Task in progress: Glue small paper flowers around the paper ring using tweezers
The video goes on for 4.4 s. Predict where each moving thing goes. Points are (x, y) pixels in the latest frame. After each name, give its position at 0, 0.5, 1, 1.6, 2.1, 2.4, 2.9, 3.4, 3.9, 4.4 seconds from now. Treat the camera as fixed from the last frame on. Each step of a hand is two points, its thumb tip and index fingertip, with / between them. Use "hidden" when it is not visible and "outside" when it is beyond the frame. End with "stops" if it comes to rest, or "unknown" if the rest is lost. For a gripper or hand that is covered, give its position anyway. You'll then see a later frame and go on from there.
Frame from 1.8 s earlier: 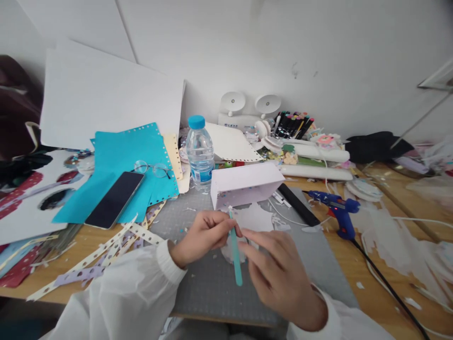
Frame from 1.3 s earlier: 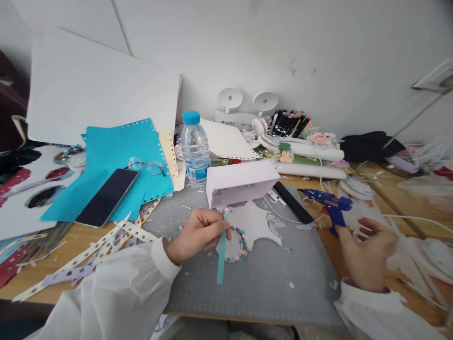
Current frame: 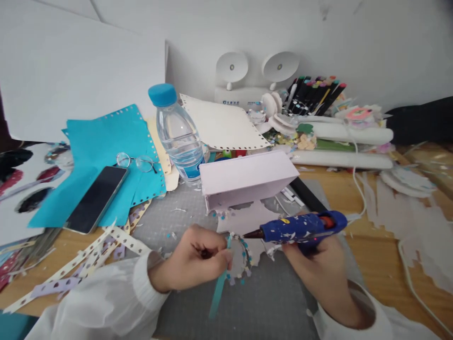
teal tweezers: (222, 279) (221, 283) (221, 283) (221, 279) (216, 270) (217, 271) (225, 277) (243, 260) (299, 225) (291, 233)
blue hot glue gun: (303, 230) (295, 231) (295, 230) (315, 233) (400, 200) (375, 203) (380, 208) stops
small white paper flower: (232, 233) (232, 237) (232, 237) (230, 234) hidden hidden hidden hidden (255, 228) (246, 240)
left hand: (231, 254)/(211, 274) (231, 255)/(208, 273) (231, 257)/(205, 273) (231, 254)/(214, 278) (228, 238)/(222, 261) (227, 238)/(224, 261) (225, 233)/(228, 257) (230, 234)/(215, 269) (228, 246)/(216, 257) (232, 254)/(229, 239)
right hand: (285, 236)/(286, 237) (279, 237)/(285, 249) (281, 235)/(283, 244) (289, 229)/(297, 226) (374, 208)/(396, 199) (363, 213)/(392, 209) (265, 280)/(250, 278) (251, 260)/(244, 278) (283, 223)/(301, 224) (274, 233)/(291, 233)

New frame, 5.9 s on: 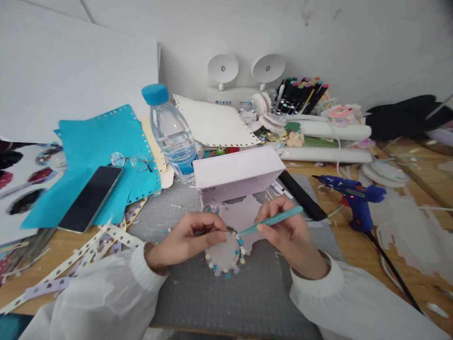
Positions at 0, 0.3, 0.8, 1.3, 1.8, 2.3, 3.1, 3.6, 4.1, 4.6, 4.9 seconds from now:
teal tweezers: (272, 221) (267, 222) (264, 223) (267, 222) (266, 221) (264, 221) (278, 207) (295, 200) (254, 219) (272, 221) (265, 228)
flower-decorated paper ring: (224, 253) (225, 258) (225, 260) (225, 257) (226, 255) (229, 253) (228, 254) (230, 263) stops
left hand: (230, 235)/(223, 244) (229, 239)/(222, 246) (229, 242)/(222, 249) (231, 242)/(224, 248) (232, 243)/(227, 250) (232, 243)/(224, 251) (234, 242)/(223, 250) (235, 251)/(226, 260) (238, 254)/(239, 259) (223, 223)/(229, 229) (224, 224)/(226, 227)
right hand: (258, 223)/(272, 219) (260, 222)/(270, 218) (257, 228)/(260, 217) (257, 227)/(265, 221) (256, 225)/(264, 220) (260, 220)/(264, 216) (271, 206)/(278, 206) (286, 199)/(297, 200) (246, 218)/(249, 222) (258, 223)/(272, 225) (254, 232)/(266, 233)

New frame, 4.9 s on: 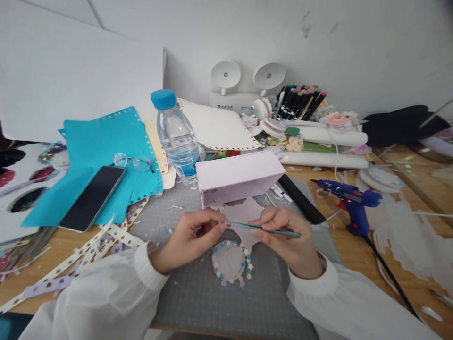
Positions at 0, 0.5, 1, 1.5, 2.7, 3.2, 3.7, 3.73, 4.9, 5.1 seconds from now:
teal tweezers: (266, 230) (268, 228) (267, 231) (268, 232) (203, 240) (203, 241) (204, 245) (204, 245) (213, 268) (214, 269)
blue hot glue gun: (353, 199) (353, 199) (353, 199) (353, 199) (353, 199) (353, 199) (356, 201) (356, 201) (293, 225) (291, 225)
small lilac paper flower: (228, 223) (229, 224) (230, 225) (231, 226) (206, 195) (209, 198) (212, 201) (212, 201) (225, 227) (228, 228)
left hand: (226, 225)/(227, 228) (228, 226)/(231, 231) (228, 229)/(231, 233) (228, 230)/(231, 235) (210, 208)/(211, 227) (211, 210)/(211, 229) (213, 215)/(212, 235) (213, 216)/(213, 236) (227, 244)/(218, 263) (228, 247)/(217, 267)
right hand: (255, 233)/(267, 234) (257, 230)/(270, 232) (258, 232)/(270, 236) (259, 232)/(273, 236) (266, 273)/(238, 268) unknown

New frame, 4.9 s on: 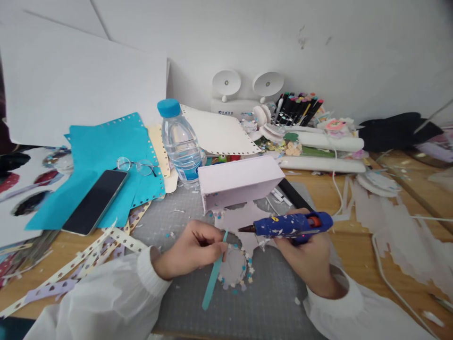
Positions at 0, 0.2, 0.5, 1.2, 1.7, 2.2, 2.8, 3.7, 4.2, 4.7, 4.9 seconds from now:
teal tweezers: (215, 271) (216, 271) (216, 273) (217, 274) (217, 275) (217, 274) (216, 275) (219, 275) (229, 275) (303, 220) (278, 212)
blue hot glue gun: (294, 228) (291, 228) (289, 228) (288, 229) (288, 229) (288, 230) (339, 221) (354, 204) stops
small lilac paper flower: (227, 230) (230, 231) (231, 232) (232, 232) (232, 232) (231, 232) (229, 233) (228, 231) (237, 229) (245, 228) (248, 227)
left hand: (229, 246)/(220, 266) (230, 249)/(219, 269) (229, 251)/(219, 269) (229, 252)/(216, 270) (228, 252)/(214, 270) (228, 253)/(216, 271) (227, 253)/(218, 271) (231, 248)/(217, 271) (227, 231)/(206, 261) (220, 217)/(225, 238) (228, 230)/(223, 243)
right hand: (278, 226)/(283, 224) (278, 228)/(282, 224) (275, 227)/(281, 221) (275, 228)/(279, 223) (276, 229)/(279, 224) (277, 228)/(282, 225) (308, 210)/(327, 217) unknown

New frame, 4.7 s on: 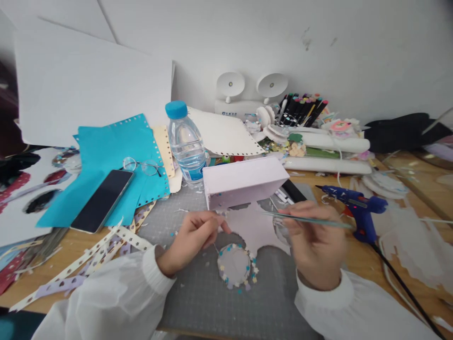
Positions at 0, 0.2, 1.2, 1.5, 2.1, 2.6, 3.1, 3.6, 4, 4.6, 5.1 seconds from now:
teal tweezers: (308, 220) (283, 212) (269, 225) (269, 224) (268, 224) (268, 222) (265, 224) stops
small lilac paper flower: (249, 227) (252, 227) (242, 247) (242, 248) (242, 246) hidden hidden hidden hidden hidden hidden
left hand: (225, 217)/(229, 237) (233, 230)/(228, 242) (241, 260)/(236, 260) (242, 261)/(235, 259) (241, 260)/(235, 259) (242, 252)/(232, 257) (244, 252)/(232, 260) (245, 251)/(233, 260) (244, 252)/(234, 262) (245, 249)/(233, 260) (242, 247)/(234, 258)
right hand: (285, 219)/(291, 219) (277, 215)/(278, 213) (265, 225)/(267, 226) (264, 224)/(267, 225) (264, 225)/(266, 224) (267, 219)/(267, 219) (261, 222)/(261, 223) (260, 221)/(261, 223) (258, 222)/(259, 224) (262, 218)/(264, 222) (261, 219)/(262, 221)

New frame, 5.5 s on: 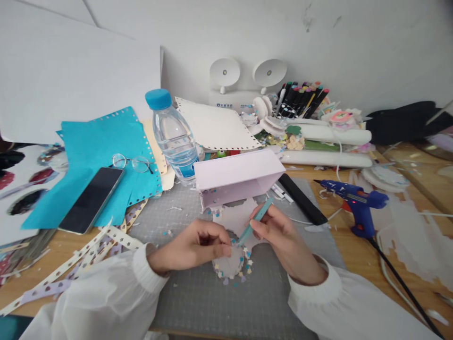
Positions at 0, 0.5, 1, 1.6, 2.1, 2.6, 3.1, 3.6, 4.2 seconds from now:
teal tweezers: (256, 222) (257, 222) (259, 225) (283, 208) (281, 202) (277, 204) (276, 205) (295, 206) (245, 262)
flower-decorated paper ring: (231, 261) (230, 261) (228, 264) (230, 264) (225, 269) (236, 259) (233, 259) (231, 253) (227, 250)
left hand: (235, 251)/(225, 260) (234, 249)/(223, 257) (234, 246)/(217, 256) (234, 243)/(219, 257) (236, 246)/(213, 254) (233, 236)/(229, 254) (232, 296)/(246, 234) (241, 289)/(238, 234) (238, 271)/(240, 227)
right hand: (252, 220)/(254, 221) (253, 220)/(255, 219) (255, 228)/(258, 224) (285, 208)/(281, 206) (283, 200)/(283, 200) (278, 201)/(280, 201) (280, 196)/(281, 200) (281, 218)/(282, 225) (241, 255)/(232, 257)

